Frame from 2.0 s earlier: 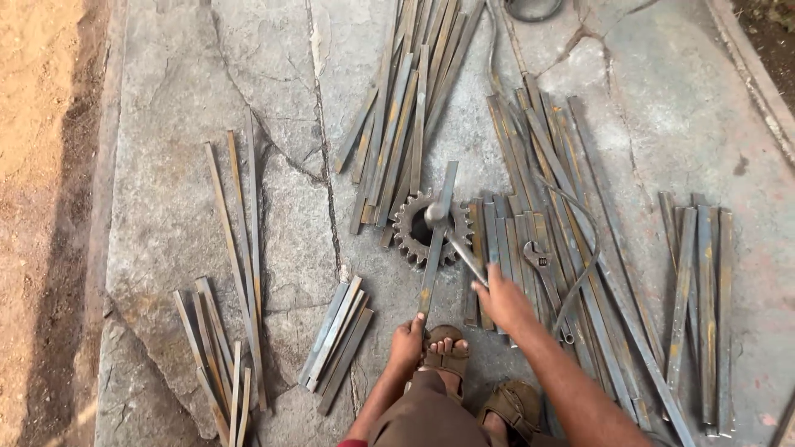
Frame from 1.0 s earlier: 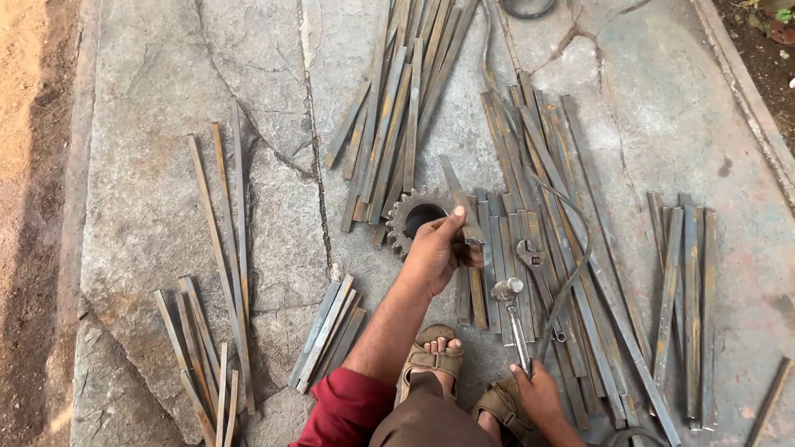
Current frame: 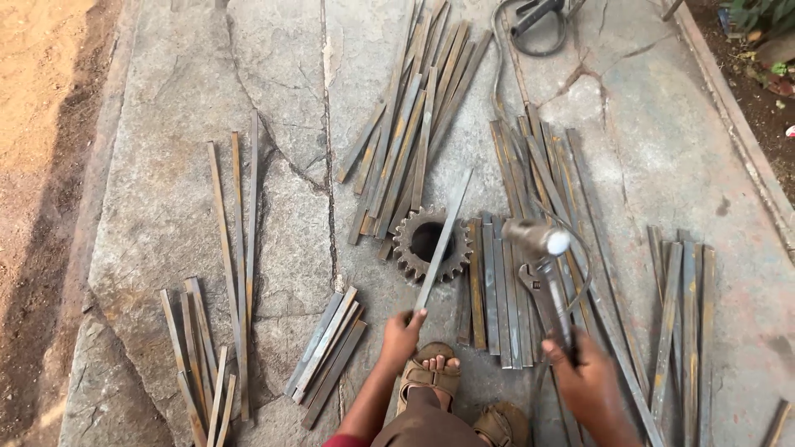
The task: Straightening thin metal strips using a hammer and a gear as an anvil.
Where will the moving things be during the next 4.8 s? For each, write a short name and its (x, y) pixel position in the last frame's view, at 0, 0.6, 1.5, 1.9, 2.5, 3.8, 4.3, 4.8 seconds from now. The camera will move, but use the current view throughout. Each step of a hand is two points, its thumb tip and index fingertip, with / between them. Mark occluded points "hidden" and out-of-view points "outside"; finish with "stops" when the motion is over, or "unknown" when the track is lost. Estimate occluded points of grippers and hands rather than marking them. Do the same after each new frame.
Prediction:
steel hammer: (550, 286) (504, 244) (524, 348) (525, 353) (522, 343) (470, 252) (469, 262) (517, 349)
thin flat metal strip: (443, 243) (435, 292) (455, 232) (470, 205) (451, 234) (451, 190) (451, 209) (462, 215)
left hand: (426, 311)/(419, 311) (408, 361)/(411, 371) (450, 252)/(460, 261) (469, 212)/(484, 219) (428, 323)/(422, 310) (430, 273)/(407, 275) (429, 292)/(425, 298) (456, 262)/(462, 260)
right hand: (549, 343)/(556, 340) (492, 286)/(503, 288) (521, 389)/(529, 395) (522, 393)/(533, 395) (517, 387)/(526, 380) (475, 286)/(487, 280) (479, 301)/(491, 299) (513, 394)/(518, 398)

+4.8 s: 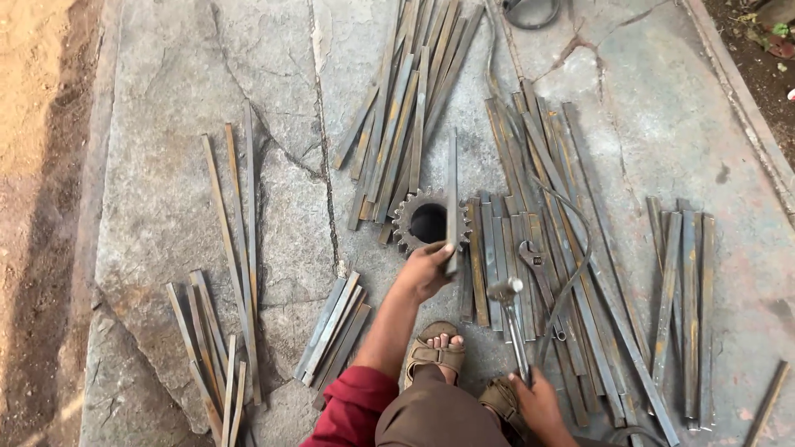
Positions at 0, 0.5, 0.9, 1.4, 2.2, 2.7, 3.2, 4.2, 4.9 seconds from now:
steel hammer: (513, 329) (514, 337) (510, 328) (542, 256) (477, 239) (489, 268) (520, 338) (522, 317) (489, 203)
thin flat metal strip: (452, 199) (464, 176) (447, 211) (441, 207) (437, 214) (434, 225) (462, 211) (435, 219) (420, 279)
left hand: (448, 245)/(454, 243) (464, 189)/(479, 193) (449, 235)/(456, 243) (427, 274)/(433, 293) (417, 269)/(429, 296) (417, 270)/(423, 283) (457, 210)/(475, 228) (429, 279)/(434, 291) (406, 360)/(406, 358)
right hand: (511, 373)/(516, 377) (513, 381)/(521, 380) (513, 367)/(521, 370) (505, 279)/(509, 280) (470, 287)/(481, 288) (484, 317)/(494, 326) (517, 376)/(526, 380) (521, 369)/(522, 359) (483, 256)/(494, 250)

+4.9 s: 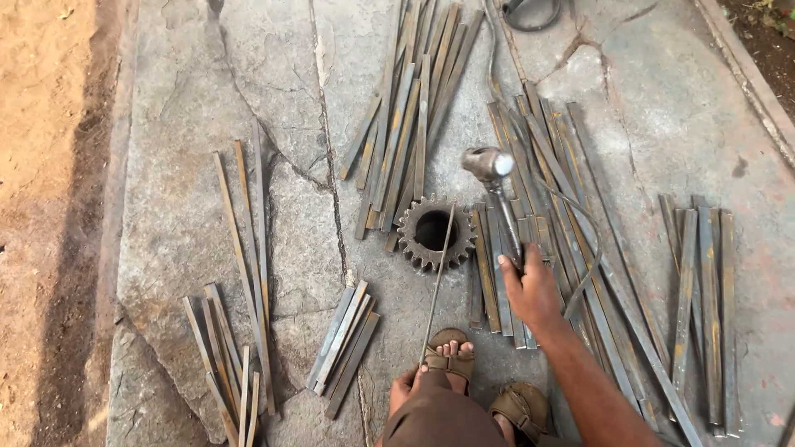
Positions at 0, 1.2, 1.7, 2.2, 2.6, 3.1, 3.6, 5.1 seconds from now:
steel hammer: (504, 209) (537, 347) (539, 349) (528, 311) (477, 267) (541, 333) (546, 352) (469, 252)
thin flat metal strip: (437, 286) (485, 223) (484, 223) (455, 245) (448, 238) (459, 236) (473, 217) (432, 292)
left hand: (424, 368)/(424, 366) (485, 232)/(499, 242) (482, 234)/(500, 241) (434, 315)/(439, 319) (427, 304)/(443, 329) (451, 262)/(463, 272) (471, 224)/(486, 231) (423, 369)/(403, 344)
right hand: (499, 263)/(510, 257) (529, 387)/(534, 396) (531, 390)/(535, 397) (526, 364)/(528, 364) (495, 300)/(506, 292) (540, 382)/(552, 388) (543, 398)/(559, 398) (482, 286)/(496, 272)

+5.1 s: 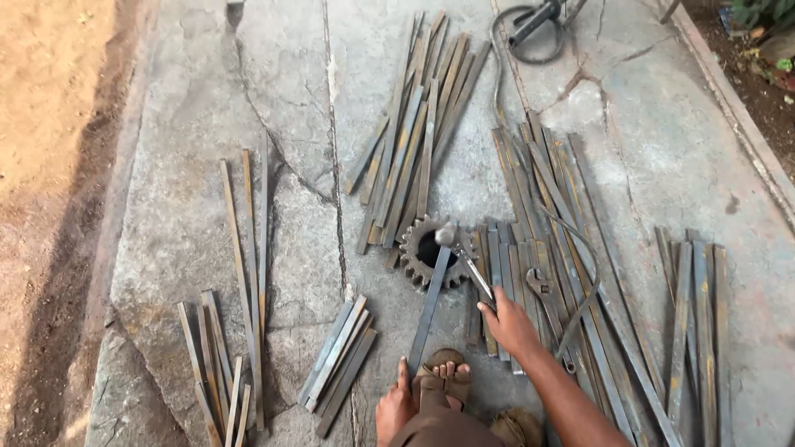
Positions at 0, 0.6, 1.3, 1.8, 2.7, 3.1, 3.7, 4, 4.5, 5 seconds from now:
steel hammer: (470, 266) (501, 281) (522, 363) (524, 365) (494, 264) (510, 227) (517, 348) (520, 356) (524, 360) (524, 362)
thin flat metal strip: (430, 304) (435, 295) (471, 235) (476, 235) (437, 306) (434, 303) (445, 280) (465, 277) (479, 255) (489, 232)
left hand: (418, 382)/(398, 355) (418, 375)/(407, 356) (472, 245)/(487, 251) (473, 248)/(488, 252) (414, 387)/(408, 393) (409, 394)/(401, 401) (437, 341)/(436, 333) (455, 329)/(457, 325) (474, 283)/(482, 283) (487, 241)/(503, 246)
right hand: (481, 299)/(496, 286) (499, 325)/(506, 333) (521, 405)/(537, 399) (522, 408)/(533, 407) (486, 300)/(499, 295) (492, 273)/(502, 271) (513, 385)/(523, 388) (518, 396)/(524, 400) (518, 401)/(525, 409) (520, 403)/(526, 409)

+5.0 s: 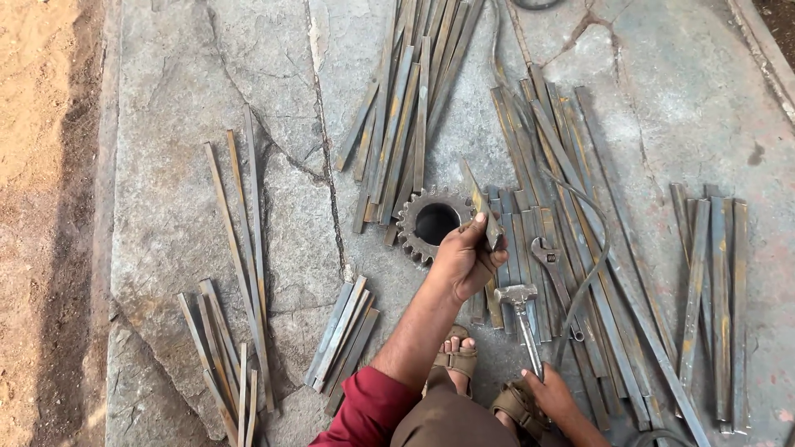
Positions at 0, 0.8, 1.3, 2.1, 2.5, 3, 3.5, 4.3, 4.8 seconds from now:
steel hammer: (527, 332) (523, 252) (459, 213) (526, 319) (526, 319) (531, 306) (530, 308) (452, 220) (480, 182)
thin flat metal strip: (481, 204) (429, 260) (428, 267) (487, 297) (461, 246) (467, 198) (462, 211) (424, 274) (420, 277)
left hand: (479, 213)/(497, 217) (409, 335)/(415, 345) (410, 345)/(416, 356) (421, 303)/(406, 290) (461, 296)/(477, 299) (470, 211)/(491, 226) (461, 232)/(477, 241) (404, 357)/(406, 372) (403, 358)/(405, 371)
right hand: (525, 370)/(531, 375) (512, 291)/(525, 280) (466, 247)/(482, 246) (503, 308)/(504, 282) (459, 255)/(465, 250) (517, 342)/(543, 326) (523, 338)/(533, 333) (462, 256)/(474, 240) (474, 224)/(488, 220)

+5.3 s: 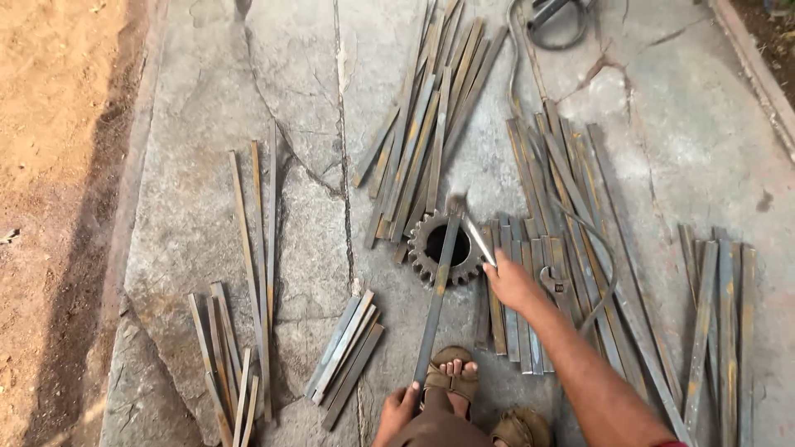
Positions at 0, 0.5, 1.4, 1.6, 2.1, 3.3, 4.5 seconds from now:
steel hammer: (476, 233) (481, 230) (551, 347) (553, 351) (551, 353) stops
thin flat metal strip: (436, 302) (433, 304) (480, 239) (484, 234) (483, 236) (472, 247) (469, 264)
left hand: (415, 386)/(416, 402) (414, 397)/(400, 392) (476, 253)/(486, 258) (484, 247)/(492, 259) (478, 244)/(496, 252) (467, 272)/(487, 270) (459, 346)/(443, 344)
right hand: (486, 261)/(497, 249) (492, 261)/(499, 248) (556, 384)/(565, 373) (558, 389)/(561, 383) (558, 391)/(558, 388) (547, 393)/(547, 402) (540, 398)/(553, 396)

